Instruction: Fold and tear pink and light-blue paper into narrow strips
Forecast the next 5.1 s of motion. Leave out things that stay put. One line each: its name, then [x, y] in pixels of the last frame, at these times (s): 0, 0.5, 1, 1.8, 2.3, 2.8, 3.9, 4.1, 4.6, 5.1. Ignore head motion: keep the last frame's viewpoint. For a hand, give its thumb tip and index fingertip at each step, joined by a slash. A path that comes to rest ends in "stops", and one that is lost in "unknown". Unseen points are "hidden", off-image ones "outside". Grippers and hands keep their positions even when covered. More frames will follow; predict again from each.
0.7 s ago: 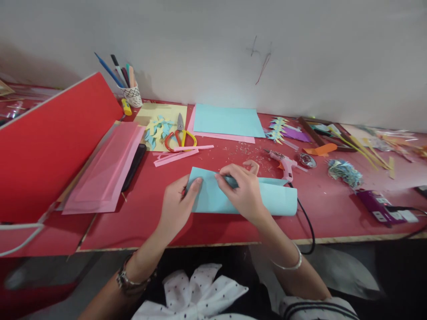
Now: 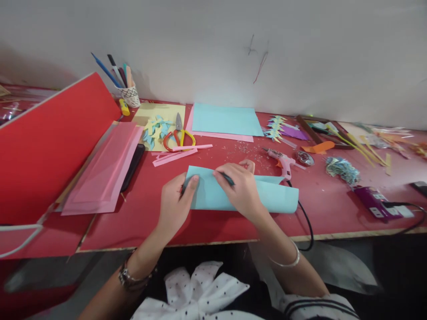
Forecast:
light-blue paper sheet: [236, 195] [235, 194] [236, 195] [215, 194] [206, 204] [203, 213] stops
left hand: [195, 177]/[192, 192] [194, 177]/[192, 193] [195, 177]/[193, 191] [165, 173]/[165, 169] [199, 189]/[194, 193] [191, 194]/[189, 200] [192, 194]/[188, 198] [192, 193]/[187, 197] [192, 193]/[186, 198] [187, 194]/[182, 200]
right hand: [215, 170]/[215, 179] [214, 171]/[220, 183] [215, 169]/[222, 184] [224, 176]/[229, 186] [216, 185]/[215, 182] [224, 199]/[224, 192] [228, 194]/[229, 197] [228, 192]/[229, 197] [228, 190]/[229, 195] [236, 187]/[239, 189]

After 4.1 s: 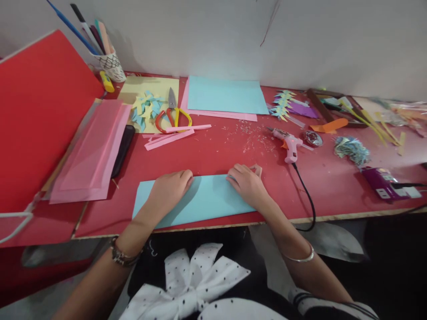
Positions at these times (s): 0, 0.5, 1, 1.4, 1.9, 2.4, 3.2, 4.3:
light-blue paper sheet: [202, 198] [201, 199] [200, 198] [197, 188] [200, 187] [189, 194] [188, 198] [184, 200]
left hand: [191, 178]/[185, 182] [190, 178]/[184, 183] [185, 179]/[180, 186] [172, 170]/[171, 178] [179, 169]/[176, 176] [236, 166]/[227, 167] [233, 168]/[224, 172] [233, 168]/[221, 176]
right hand: [229, 176]/[229, 181] [229, 174]/[230, 180] [238, 171]/[241, 173] [258, 169]/[257, 165] [259, 167]/[262, 180] [259, 173]/[265, 190] [262, 178]/[266, 191] [262, 174]/[268, 190]

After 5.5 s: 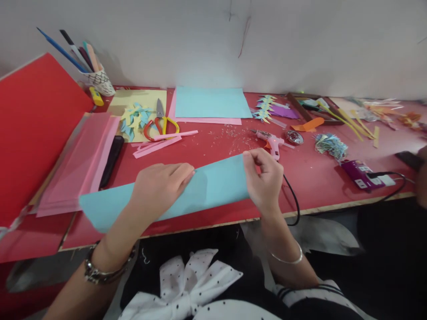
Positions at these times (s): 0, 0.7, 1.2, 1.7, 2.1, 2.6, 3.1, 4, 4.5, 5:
light-blue paper sheet: [180, 193] [193, 191] [193, 190] [193, 187] [191, 185] [192, 183] [195, 184] [195, 183] [195, 178] [198, 176]
left hand: [190, 169]/[182, 178] [193, 172]/[187, 176] [193, 172]/[187, 176] [178, 171]/[173, 174] [166, 168]/[161, 175] [175, 176]/[177, 165] [193, 192]/[195, 176] [135, 202]/[153, 191] [177, 194]/[176, 171] [176, 195]/[174, 171]
right hand: [248, 152]/[245, 167] [213, 168]/[212, 175] [197, 170]/[201, 174] [200, 167]/[203, 170] [200, 165]/[203, 171] [199, 164]/[202, 169] [199, 165]/[202, 169] [201, 165]/[203, 170] [202, 157]/[204, 160] [191, 228]/[183, 199]

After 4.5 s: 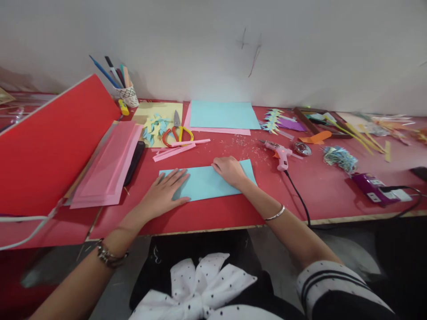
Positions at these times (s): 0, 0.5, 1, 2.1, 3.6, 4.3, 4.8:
light-blue paper sheet: [206, 182] [210, 180] [206, 181] [199, 176] [190, 196] [209, 191] [219, 181]
left hand: [189, 196]/[189, 175] [189, 197]/[187, 174] [180, 199]/[180, 178] [203, 180]/[201, 187] [202, 169]/[198, 178] [174, 159]/[165, 174] [116, 133]/[123, 138]
right hand: [213, 163]/[214, 166] [202, 229]/[196, 201] [252, 210]/[245, 191] [217, 180]/[215, 184] [213, 176]/[216, 177] [232, 172]/[241, 180] [244, 167]/[250, 174]

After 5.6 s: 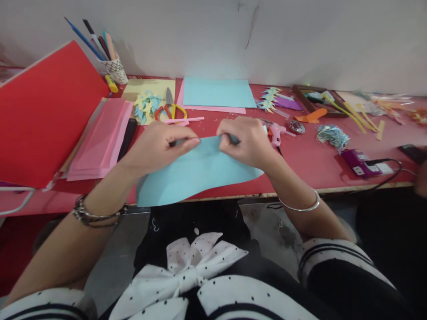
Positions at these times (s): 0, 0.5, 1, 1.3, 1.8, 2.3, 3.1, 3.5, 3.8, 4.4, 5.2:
light-blue paper sheet: [197, 167] [189, 151] [193, 155] [181, 169] [185, 184] [177, 172] [210, 161] [210, 143] [210, 153] [213, 154] [198, 148]
left hand: [197, 140]/[189, 152] [148, 134]/[147, 145] [156, 136]/[153, 145] [180, 145]/[179, 152] [185, 153]/[175, 165] [172, 144]/[170, 155] [145, 134]/[142, 150] [137, 128]/[147, 136] [186, 149]/[189, 138] [199, 163]/[203, 137] [178, 168]/[183, 172]
right hand: [226, 137]/[220, 142] [239, 213]/[235, 220] [237, 215]/[232, 215] [237, 204]/[219, 201] [217, 156]/[214, 164] [224, 149]/[220, 147] [235, 138]/[238, 148] [223, 152]/[222, 160] [220, 169]/[220, 151] [229, 163]/[228, 149] [242, 161]/[235, 168]

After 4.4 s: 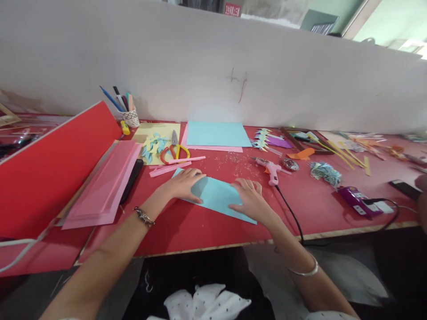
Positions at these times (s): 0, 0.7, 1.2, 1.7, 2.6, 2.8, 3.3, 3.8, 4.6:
light-blue paper sheet: [215, 194] [201, 192] [204, 200] [199, 189] stops
left hand: [200, 203]/[205, 176] [181, 214]/[185, 217] [186, 211]/[186, 211] [181, 203]/[177, 208] [174, 201]/[170, 205] [171, 202]/[166, 206] [211, 218]/[214, 203] [194, 233]/[203, 211] [190, 205]/[188, 200]
right hand: [231, 203]/[229, 188] [244, 206]/[237, 212] [229, 210]/[232, 214] [218, 197]/[221, 199] [219, 194]/[223, 198] [219, 194]/[222, 198] [219, 195]/[222, 198] [219, 194]/[223, 199] [206, 199]/[210, 198]

